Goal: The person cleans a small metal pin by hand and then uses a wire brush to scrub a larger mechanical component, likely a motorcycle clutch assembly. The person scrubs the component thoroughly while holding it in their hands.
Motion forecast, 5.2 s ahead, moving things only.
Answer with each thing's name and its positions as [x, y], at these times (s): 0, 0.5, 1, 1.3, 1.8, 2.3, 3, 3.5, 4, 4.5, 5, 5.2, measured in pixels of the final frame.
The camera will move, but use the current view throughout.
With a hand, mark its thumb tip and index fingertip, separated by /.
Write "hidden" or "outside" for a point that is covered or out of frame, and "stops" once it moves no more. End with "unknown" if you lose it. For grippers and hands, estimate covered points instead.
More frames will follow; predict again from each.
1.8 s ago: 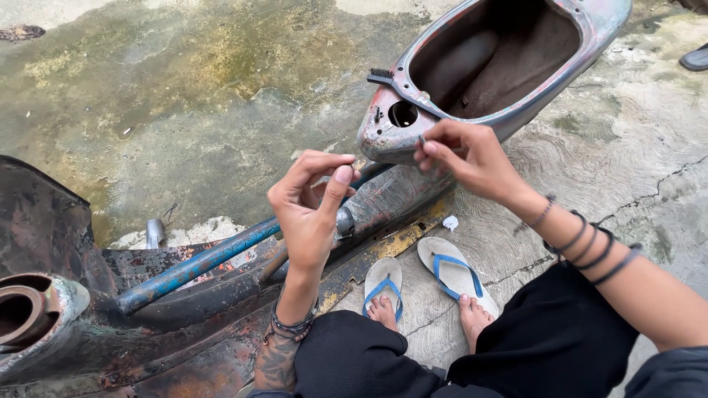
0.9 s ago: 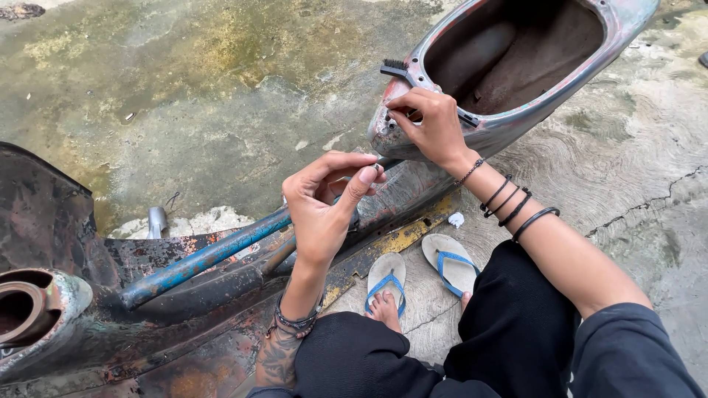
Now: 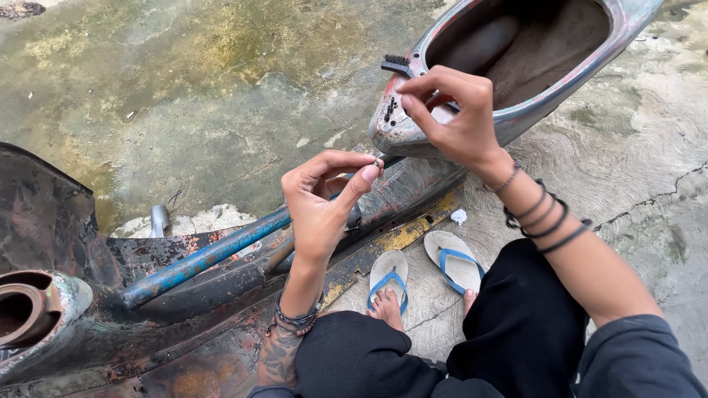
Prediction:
black wire brush: [414, 75] [414, 75] [414, 75] [414, 75] [414, 75] [414, 75] [414, 75] [414, 75] [436, 93] [498, 41] [489, 227] [466, 241]
metal component with toothed disc and spring: hidden hidden hidden hidden hidden hidden hidden [359, 224] [469, 218] [440, 260] [399, 284] [400, 283]
small metal nut: [379, 164] [398, 186] [401, 112] [398, 115] [400, 113] [393, 117] stops
left hand: [376, 168]/[373, 163] [404, 186]/[371, 161] [399, 180]/[381, 173] [394, 177]/[381, 173] [396, 177]/[384, 175] [403, 191]/[393, 186] [362, 219]/[358, 193] [367, 240]/[353, 202] [456, 213]/[481, 200] [397, 277]/[433, 214] [401, 329]/[382, 233] [396, 323]/[387, 230]
right hand: [401, 96]/[399, 98] [398, 176]/[390, 177] [405, 114]/[403, 107] [404, 113]/[400, 112] [409, 112]/[402, 108] [413, 107]/[411, 109] [428, 219]/[433, 220] [426, 266]/[429, 263] [415, 79]/[432, 75] [500, 52]/[486, 31] [470, 253]/[459, 239] [455, 300]/[449, 263]

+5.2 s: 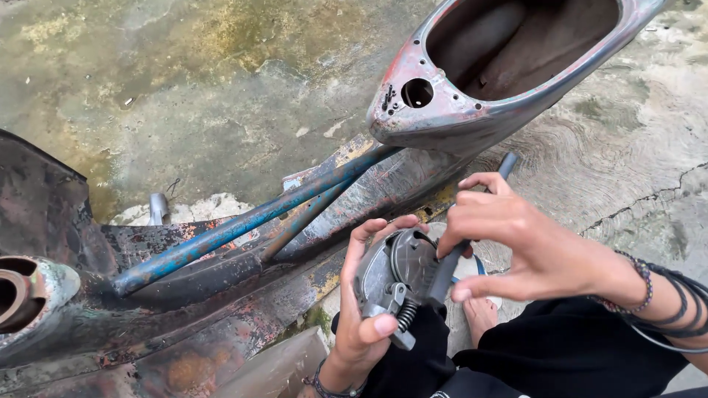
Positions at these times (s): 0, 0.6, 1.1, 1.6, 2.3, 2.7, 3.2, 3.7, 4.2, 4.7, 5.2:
black wire brush: [465, 238] [504, 179] [503, 154] [487, 190] [476, 209] [492, 179] [491, 197] [492, 189] [476, 197] [487, 163] [483, 264]
metal component with toothed disc and spring: [396, 279] [411, 290] [404, 269] [397, 268] [396, 274] [396, 274] [389, 265] [386, 270] [389, 278] [401, 289] [392, 274]
left hand: [391, 320]/[385, 225] [416, 331]/[417, 248] [356, 273]/[408, 233] [383, 292]/[390, 239] [394, 296]/[398, 244] [384, 291]/[390, 241] [361, 287]/[376, 238] [356, 290]/[376, 240] [375, 300]/[385, 246] [370, 299]/[396, 249] [354, 282]/[383, 240]
right hand: [452, 297]/[448, 259] [451, 281]/[468, 238] [474, 193]/[480, 167] [436, 289]/[456, 237] [435, 314]/[455, 261] [436, 284]/[467, 236] [441, 306]/[464, 253] [439, 292]/[462, 239] [416, 301]/[443, 240] [455, 218]/[467, 170] [422, 307]/[403, 263]

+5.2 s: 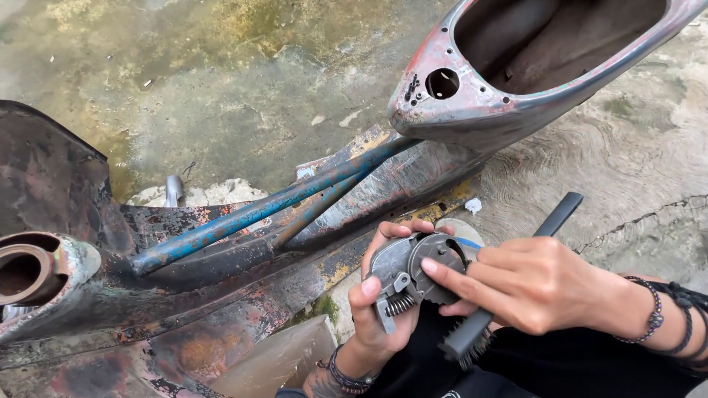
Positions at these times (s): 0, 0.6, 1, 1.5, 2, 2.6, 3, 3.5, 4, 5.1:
black wire brush: [518, 271] [519, 281] [535, 216] [513, 189] [510, 176] [487, 234] [486, 235] [484, 254] [465, 242] [493, 289]
metal component with toothed disc and spring: [416, 274] [410, 281] [402, 273] [402, 275] [409, 283] [430, 268] [427, 264] [423, 277] [418, 278] [431, 315]
left hand: [377, 281]/[407, 238] [370, 289]/[411, 248] [371, 295]/[393, 241] [394, 303]/[400, 249] [359, 286]/[397, 243] [367, 274]/[426, 212] [363, 277]/[415, 213] [401, 302]/[393, 240] [405, 300]/[397, 238] [406, 331]/[425, 268]
right hand: [444, 310]/[427, 263] [439, 325]/[443, 282] [537, 270]/[517, 221] [441, 310]/[468, 242] [474, 254]/[474, 193] [466, 327]/[431, 225] [458, 318]/[431, 225] [453, 340]/[435, 241] [457, 358]/[443, 244] [458, 390]/[464, 293]

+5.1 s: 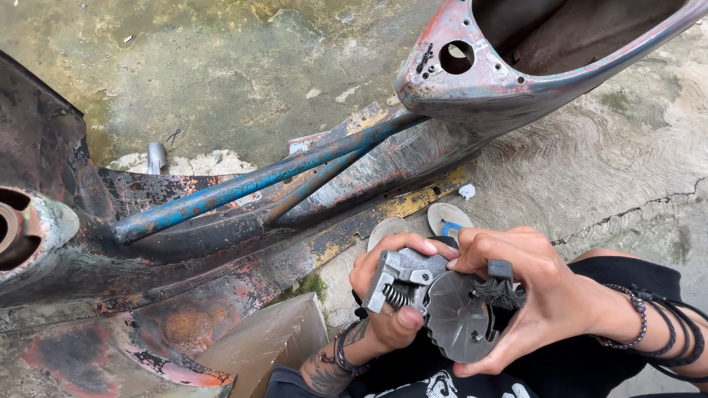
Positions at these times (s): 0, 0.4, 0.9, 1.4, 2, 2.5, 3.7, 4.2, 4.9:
black wire brush: [500, 274] [488, 251] [517, 261] [553, 211] [547, 171] [511, 256] [519, 267] [522, 263] [535, 263]
metal component with toothed disc and spring: [436, 298] [437, 277] [445, 268] [417, 269] [413, 269] [401, 249] [428, 251] [434, 249] [419, 239]
left hand: [415, 314]/[430, 250] [418, 285]/[430, 230] [426, 287]/[419, 208] [397, 276]/[422, 220] [388, 255]/[413, 213] [368, 225]/[400, 201] [408, 239]/[418, 199] [409, 235]/[421, 198] [394, 226]/[407, 190]
right hand: [458, 374]/[469, 277] [470, 352]/[455, 254] [473, 336]/[462, 238] [560, 248]/[525, 212] [510, 247]/[516, 177] [446, 346]/[427, 250] [465, 364]/[434, 267] [478, 379]/[441, 263] [492, 390]/[454, 266]

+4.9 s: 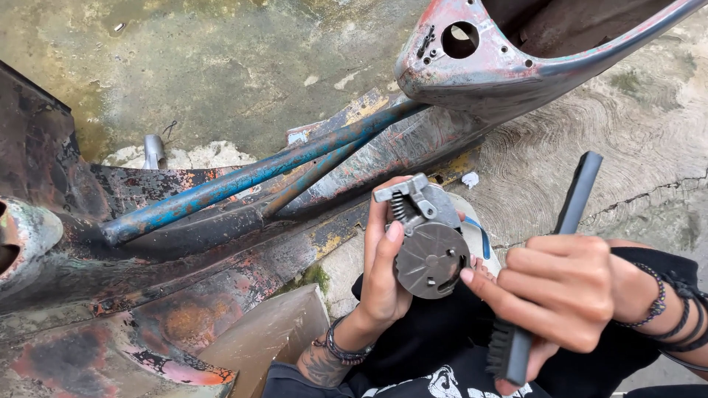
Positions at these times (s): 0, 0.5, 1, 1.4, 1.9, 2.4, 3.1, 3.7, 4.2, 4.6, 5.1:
black wire brush: [550, 265] [542, 201] [501, 235] [529, 187] [507, 193] [501, 175] [460, 160] [432, 150] [446, 194] [477, 184] [471, 175]
metal component with toothed disc and spring: [425, 238] [428, 231] [435, 234] [419, 232] [426, 241] [406, 214] [368, 227] [354, 232] [362, 239] [367, 242] [370, 239]
left hand: [399, 226]/[411, 185] [433, 271]/[406, 179] [415, 258]/[412, 183] [389, 219]/[401, 175] [400, 224]/[415, 188] [420, 245]/[379, 179] [328, 226]/[361, 185] [332, 242]/[335, 187] [353, 247]/[351, 194] [354, 250]/[361, 193] [357, 245]/[358, 193]
right hand: outside/[462, 268] [516, 275]/[502, 173] [455, 293]/[448, 207] [509, 232]/[475, 147] [458, 235]/[459, 196] [490, 207]/[483, 118] [424, 259]/[432, 143] [375, 276]/[391, 211] [380, 336]/[401, 259] [391, 327]/[415, 255] [385, 303]/[406, 235]

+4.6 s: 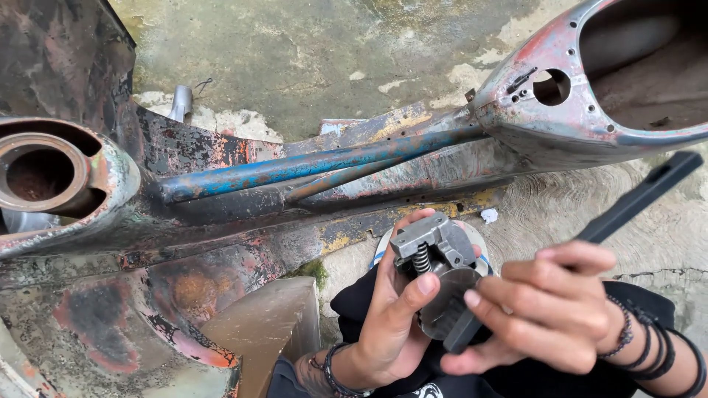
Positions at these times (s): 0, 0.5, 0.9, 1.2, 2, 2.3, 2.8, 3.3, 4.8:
black wire brush: [573, 245] [572, 236] [585, 212] [576, 241] [564, 255] [568, 254] [583, 249] [571, 284] [583, 249]
left hand: [433, 279]/[433, 217] [429, 272]/[427, 215] [429, 277]/[430, 219] [431, 281]/[426, 218] [433, 294]/[425, 221] [432, 294]/[423, 220] [437, 308]/[423, 228] [426, 299]/[418, 226] [422, 292]/[423, 225]
right hand: [443, 363]/[482, 296] [440, 337]/[479, 275] [448, 322]/[488, 260] [446, 326]/[482, 277] [440, 350]/[477, 296] [439, 348]/[473, 296] [451, 344]/[486, 289] [443, 356]/[477, 306] [449, 329]/[488, 279]

